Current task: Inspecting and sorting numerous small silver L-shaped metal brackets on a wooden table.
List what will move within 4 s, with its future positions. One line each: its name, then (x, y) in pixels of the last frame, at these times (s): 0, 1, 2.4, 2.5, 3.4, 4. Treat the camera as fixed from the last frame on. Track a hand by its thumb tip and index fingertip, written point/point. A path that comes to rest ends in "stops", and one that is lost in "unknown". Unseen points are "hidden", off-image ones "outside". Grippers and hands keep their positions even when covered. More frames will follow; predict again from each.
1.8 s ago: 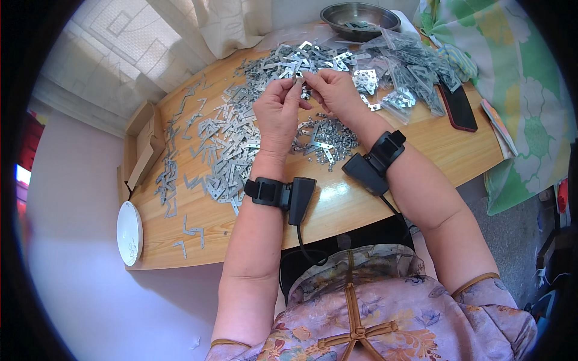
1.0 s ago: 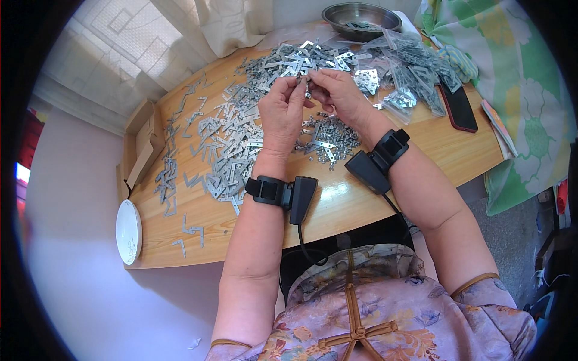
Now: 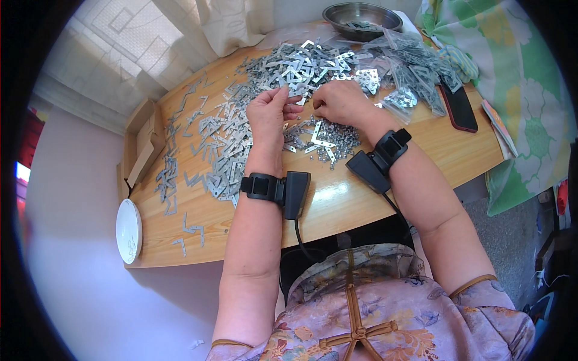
right hand: (321, 110)/(322, 108) (306, 95)/(307, 91) (304, 96)/(308, 92) (305, 95)/(310, 91) (302, 93)/(307, 87) (305, 89)/(309, 86)

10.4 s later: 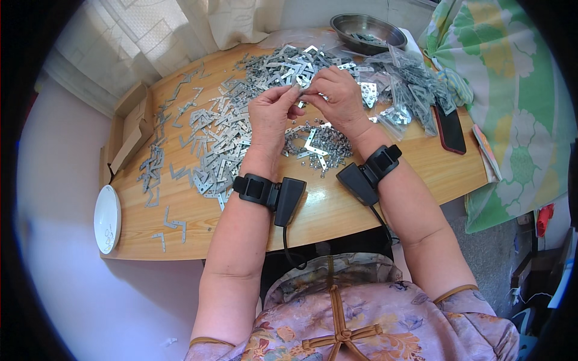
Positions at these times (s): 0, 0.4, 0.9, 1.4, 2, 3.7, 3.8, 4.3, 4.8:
silver L-shaped metal bracket: (300, 90) (299, 91) (299, 91) (299, 91) (301, 87) (313, 79) (313, 80) (298, 80) (296, 90)
left hand: (297, 88)/(298, 88) (295, 89)/(297, 87) (295, 88)/(295, 87) (295, 88)/(295, 88) (297, 83)/(298, 85) (311, 89)/(310, 78) (312, 90)/(311, 78) (298, 86)/(296, 81) (294, 85)/(295, 85)
right hand: (305, 98)/(316, 95) (306, 97)/(312, 92) (307, 97)/(310, 91) (307, 97)/(310, 91) (308, 94)/(316, 90) (313, 81)/(316, 86) (313, 81)/(315, 86) (316, 82)/(314, 91) (315, 120)/(321, 114)

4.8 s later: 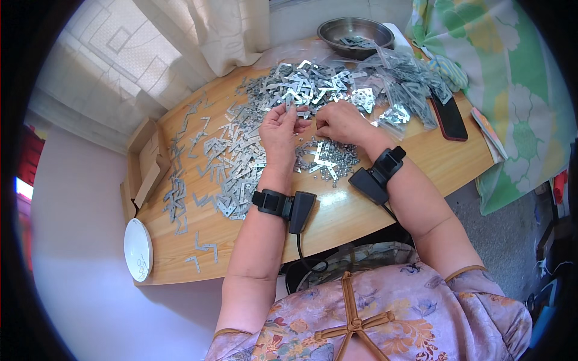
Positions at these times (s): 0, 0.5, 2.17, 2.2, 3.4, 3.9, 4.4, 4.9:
left hand: (294, 106)/(295, 104) (306, 111)/(308, 107) (296, 107)/(303, 114) stops
right hand: (320, 133)/(325, 127) (315, 102)/(311, 101) (311, 111)/(312, 106) stops

